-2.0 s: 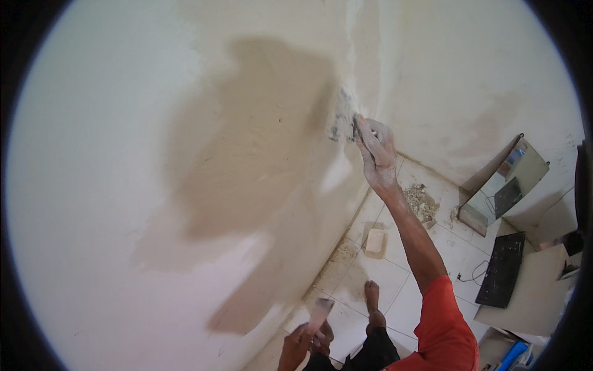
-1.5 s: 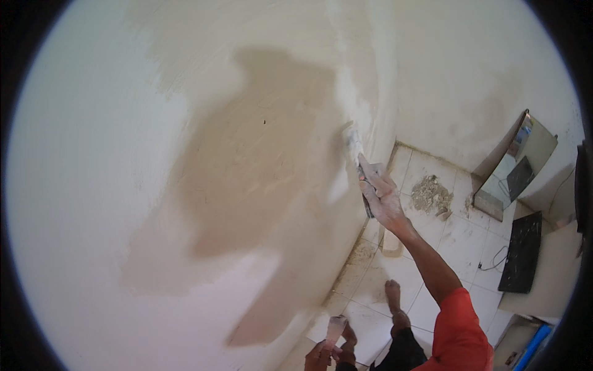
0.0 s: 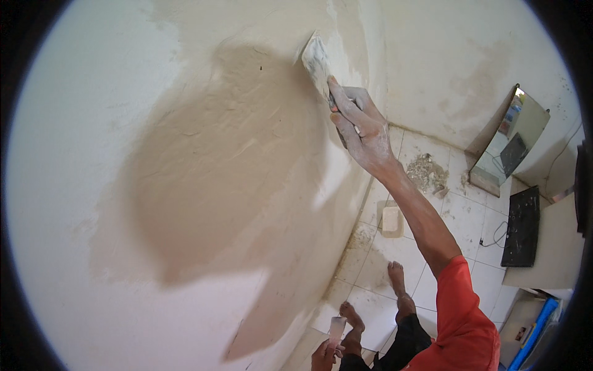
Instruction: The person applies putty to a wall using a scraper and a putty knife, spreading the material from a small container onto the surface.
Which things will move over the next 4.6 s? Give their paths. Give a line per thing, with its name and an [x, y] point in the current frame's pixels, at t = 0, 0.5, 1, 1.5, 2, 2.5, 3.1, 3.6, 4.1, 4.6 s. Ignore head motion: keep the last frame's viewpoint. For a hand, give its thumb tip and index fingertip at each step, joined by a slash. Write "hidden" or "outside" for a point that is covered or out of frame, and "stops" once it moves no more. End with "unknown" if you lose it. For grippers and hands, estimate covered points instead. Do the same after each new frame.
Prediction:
wide scraper with black and orange handle: [329, 95] [358, 121] [318, 125] [325, 101] [341, 69] [354, 107] [366, 57] [329, 87] [328, 4] [325, 79]
narrow metal putty knife: [334, 343] [336, 341] [335, 341] [338, 341] [340, 343] [336, 342] [338, 338] [338, 338] [339, 332] [339, 339]
left hand: [332, 343]/[340, 341] [335, 341]/[342, 340] [335, 341]/[342, 341] [339, 341]/[346, 339] [340, 340]/[347, 341] [336, 342]/[344, 340] [340, 338]/[346, 339] stops
right hand: [337, 114]/[330, 79] [356, 134]/[353, 108] [330, 145]/[321, 109] [333, 117]/[322, 87] [343, 88]/[342, 61] [360, 127]/[350, 90] [365, 64]/[365, 40] [338, 106]/[330, 74] [342, 25]/outside [335, 96]/[325, 62]

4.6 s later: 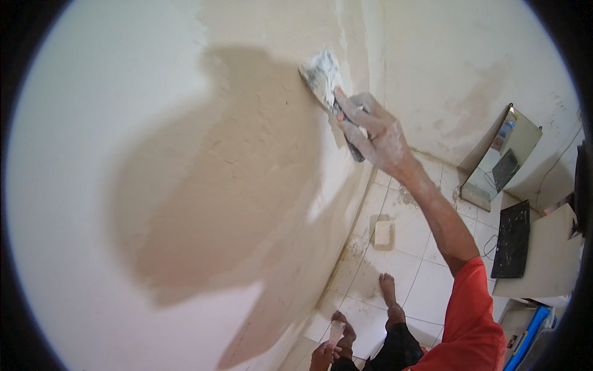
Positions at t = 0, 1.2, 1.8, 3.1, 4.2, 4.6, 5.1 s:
wide scraper with black and orange handle: [335, 108] [347, 179] [338, 180] [311, 274] [314, 277] [324, 254] [331, 269]
narrow metal putty knife: [333, 345] [329, 348] [323, 355] [303, 361] [301, 356] stops
left hand: [332, 344]/[337, 344] [326, 349]/[333, 349] [321, 355]/[328, 355] [303, 365]/[309, 362] [298, 360]/[304, 361] [296, 359]/[303, 359] [295, 357]/[301, 356]
right hand: [343, 124]/[336, 92] [356, 188]/[350, 162] [344, 195]/[339, 169] [307, 280]/[310, 261] [315, 272]/[310, 277] [318, 259]/[304, 254] [331, 269]/[321, 277]

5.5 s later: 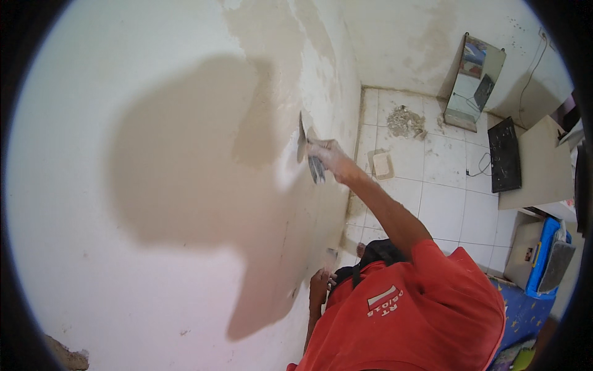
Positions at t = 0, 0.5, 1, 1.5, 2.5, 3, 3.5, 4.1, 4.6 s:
wide scraper with black and orange handle: [309, 146] [308, 139] [306, 216] [323, 153] [334, 241] [313, 240] [300, 236] [311, 251] [304, 235]
narrow metal putty knife: [328, 267] [322, 271] [322, 270] [327, 272] [332, 289] [321, 311] [317, 317] stops
left hand: [327, 271]/[332, 271] [322, 273]/[327, 274] [322, 272]/[327, 272] [326, 273]/[332, 274] [331, 291]/[336, 291] [320, 313]/[324, 312] [315, 321]/[319, 320] stops
right hand: [306, 151]/[304, 156] [305, 140]/[302, 147] [308, 225]/[307, 216] [324, 155]/[321, 157] [339, 248]/[333, 249] [315, 254]/[310, 249] [306, 242]/[296, 233] [320, 250]/[315, 258] [306, 229]/[307, 240]

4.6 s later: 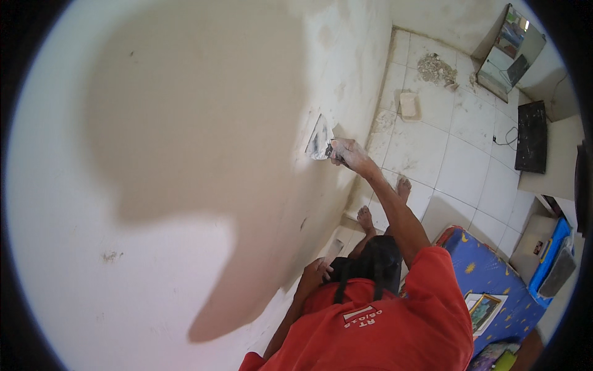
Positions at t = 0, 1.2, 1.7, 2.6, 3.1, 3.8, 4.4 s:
wide scraper with black and orange handle: [330, 148] [394, 182] [413, 194] [418, 191] [423, 184] [435, 177] [399, 158]
narrow metal putty knife: [328, 261] [333, 237] [355, 221] [356, 218] [357, 219] [358, 218] [330, 225]
left hand: [326, 262]/[330, 262] [332, 240]/[339, 244] [353, 219]/[364, 224] [353, 220]/[364, 222] [354, 221]/[364, 221] [355, 221]/[365, 219] [324, 231]/[331, 223]
right hand: [333, 140]/[332, 156] [406, 190]/[393, 191] [423, 210]/[414, 196] [423, 200]/[416, 189] [429, 198]/[419, 190] [441, 192]/[435, 176] [409, 172]/[399, 140]

